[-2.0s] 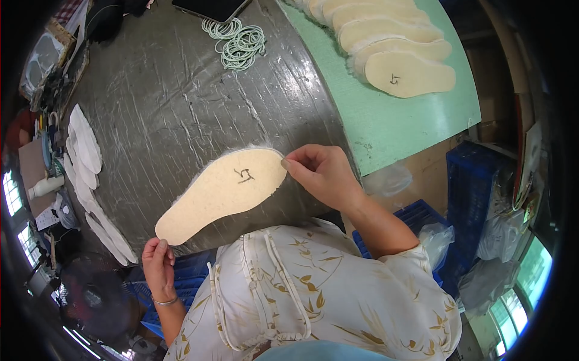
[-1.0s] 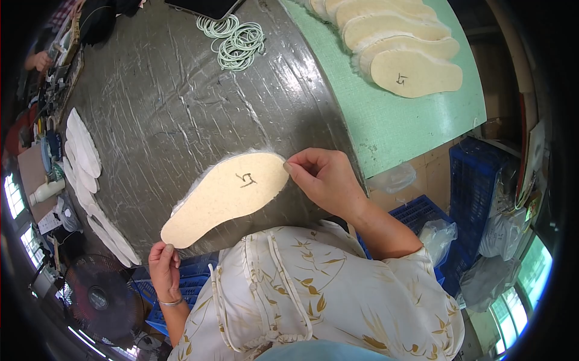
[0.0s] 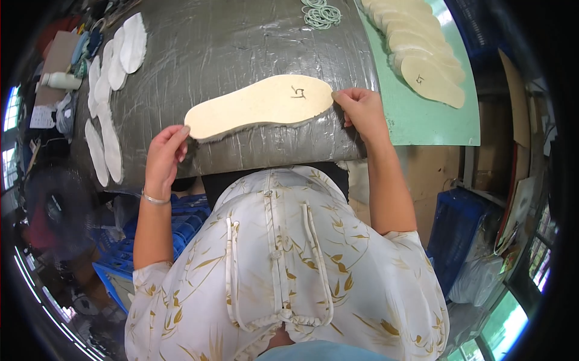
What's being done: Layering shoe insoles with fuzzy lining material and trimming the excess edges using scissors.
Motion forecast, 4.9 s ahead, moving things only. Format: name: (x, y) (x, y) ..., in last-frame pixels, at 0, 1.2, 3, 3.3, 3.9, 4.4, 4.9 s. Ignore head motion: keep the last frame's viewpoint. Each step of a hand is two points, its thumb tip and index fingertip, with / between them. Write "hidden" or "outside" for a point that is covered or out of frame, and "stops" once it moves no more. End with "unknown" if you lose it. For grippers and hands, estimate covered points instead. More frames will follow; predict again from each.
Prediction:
cream insole with white fuzzy lining: (260, 104) (262, 104) (235, 107) (227, 105) (216, 122) (234, 113) (234, 111)
left hand: (184, 130)/(186, 130) (198, 119)/(202, 121) (210, 122)/(201, 113) (203, 120)/(193, 109) (201, 144)/(198, 126) (185, 149)/(182, 138) (173, 139)/(174, 126)
right hand: (335, 95)/(335, 101) (339, 90)/(349, 95) (231, 123)/(221, 88) (228, 123)/(213, 83) (223, 142)/(194, 108) (294, 108)/(301, 68) (292, 108)/(286, 84)

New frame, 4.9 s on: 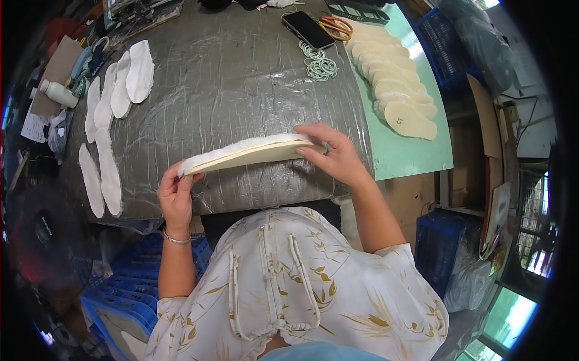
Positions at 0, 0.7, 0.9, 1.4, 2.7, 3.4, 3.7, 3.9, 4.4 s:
cream insole with white fuzzy lining: (251, 153) (232, 154) (231, 156) (221, 155) (271, 124) (264, 139) (263, 142) stops
left hand: (187, 175)/(188, 163) (191, 168)/(194, 156) (191, 167)/(194, 155) (197, 167)/(197, 153) (229, 156)/(227, 145) (234, 158)/(232, 149) stops
right hand: (302, 153)/(298, 132) (273, 157)/(268, 140) (274, 157)/(271, 147) (245, 165)/(234, 143) (326, 109)/(337, 82) (293, 141)/(290, 113) (293, 143)/(293, 132) (294, 143)/(295, 134) (278, 157)/(275, 140)

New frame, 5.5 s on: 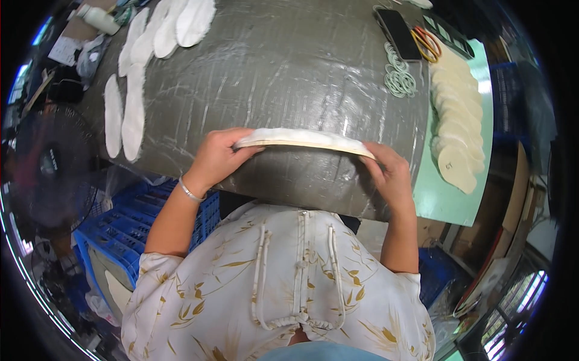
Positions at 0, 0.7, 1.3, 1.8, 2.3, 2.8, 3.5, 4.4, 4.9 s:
cream insole with white fuzzy lining: (305, 140) (321, 142) (321, 146) (321, 141) (344, 136) (365, 142) (358, 147) (299, 114) (303, 114)
left hand: (257, 150)/(258, 135) (279, 147)/(282, 136) (278, 149)/(280, 138) (283, 144)/(293, 116) (341, 138)/(350, 130) (336, 142)/(351, 133) (340, 157)/(363, 136) (255, 84)/(241, 37) (241, 68)/(246, 47)
right hand: (364, 159)/(367, 147) (362, 161)/(375, 132) (345, 165)/(342, 148) (365, 165)/(364, 150) (372, 179)/(398, 155) (380, 169)/(387, 141) (360, 168)/(369, 146) (319, 155)/(325, 119) (331, 164)/(353, 122)

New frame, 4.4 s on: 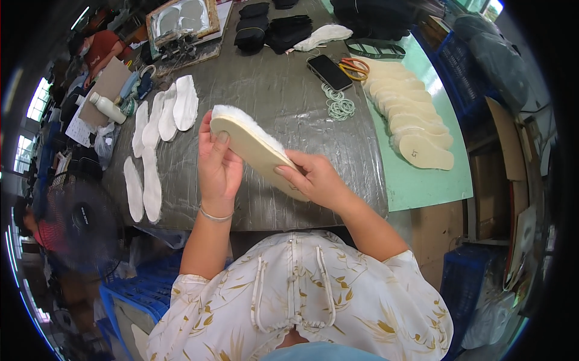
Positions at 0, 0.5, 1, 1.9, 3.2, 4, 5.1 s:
cream insole with white fuzzy lining: (259, 149) (268, 153) (300, 156) (424, 162) (417, 152) (412, 139) hidden
stack of fuzzy-lined cream insoles: (407, 113) (407, 113) (407, 113) (407, 113) (411, 112) (405, 104) (412, 131)
left hand: (228, 136)/(216, 114) (223, 135)/(224, 120) (251, 134)/(255, 121) (282, 168)/(280, 157) (321, 188)/(323, 178) (323, 186)/(325, 180) (403, 162)/(409, 135)
right hand: (280, 172)/(279, 149) (295, 179)/(302, 147) (333, 184)/(334, 168) (419, 175)/(436, 174) (423, 159)/(423, 137) (415, 146)/(411, 122) (415, 116)/(411, 90)

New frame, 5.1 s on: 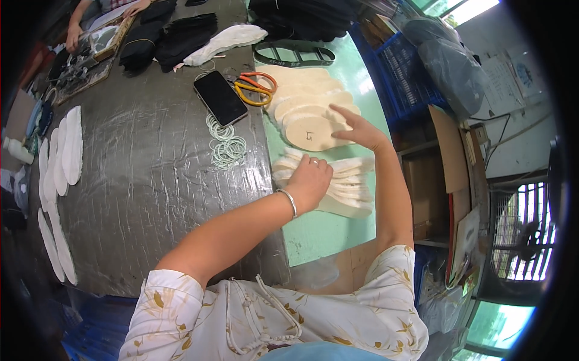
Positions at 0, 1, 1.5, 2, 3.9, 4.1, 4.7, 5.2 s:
stack of fuzzy-lined cream insoles: (326, 167) (321, 168) (304, 195) (202, 223) (201, 231) (200, 231) (201, 228) (200, 217)
left hand: (313, 201)/(322, 169) (319, 193)/(333, 160) (297, 220)/(324, 187) (201, 270)/(185, 217) (197, 265)/(192, 203) (195, 265)/(191, 196) (193, 261)/(192, 195) (188, 244)/(189, 186)
right hand: (332, 144)/(331, 109) (323, 127)/(320, 100) (328, 181)/(320, 153) (192, 205)/(186, 181) (204, 197)/(200, 190) (228, 224)/(210, 193) (223, 212)/(220, 178) (233, 194)/(226, 185)

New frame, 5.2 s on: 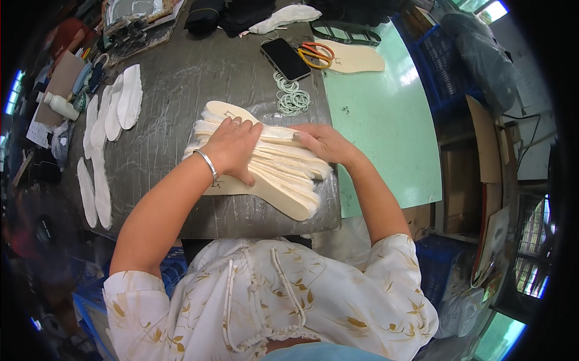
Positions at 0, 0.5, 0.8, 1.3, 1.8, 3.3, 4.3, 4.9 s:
stack of fuzzy-lined cream insoles: (261, 161) (254, 154) (165, 111) (180, 130) (181, 137) (194, 130) (150, 132) (215, 139)
pale green rubber band: hidden hidden hidden (260, 108) (228, 117) hidden (237, 108) (252, 107)
left hand: (247, 182)/(256, 127) (236, 174)/(237, 138) (162, 129)/(170, 106) (141, 139)/(180, 109) (157, 131)/(187, 114) (186, 147)/(205, 115) (147, 173)/(157, 114) (198, 171)/(211, 116)
right hand: (299, 134)/(291, 131) (303, 109)/(302, 107) (303, 96)/(304, 95) (260, 97)/(263, 102) (232, 120)/(236, 119) (196, 152)/(219, 124) (279, 83)/(275, 87) (268, 124)/(243, 111)

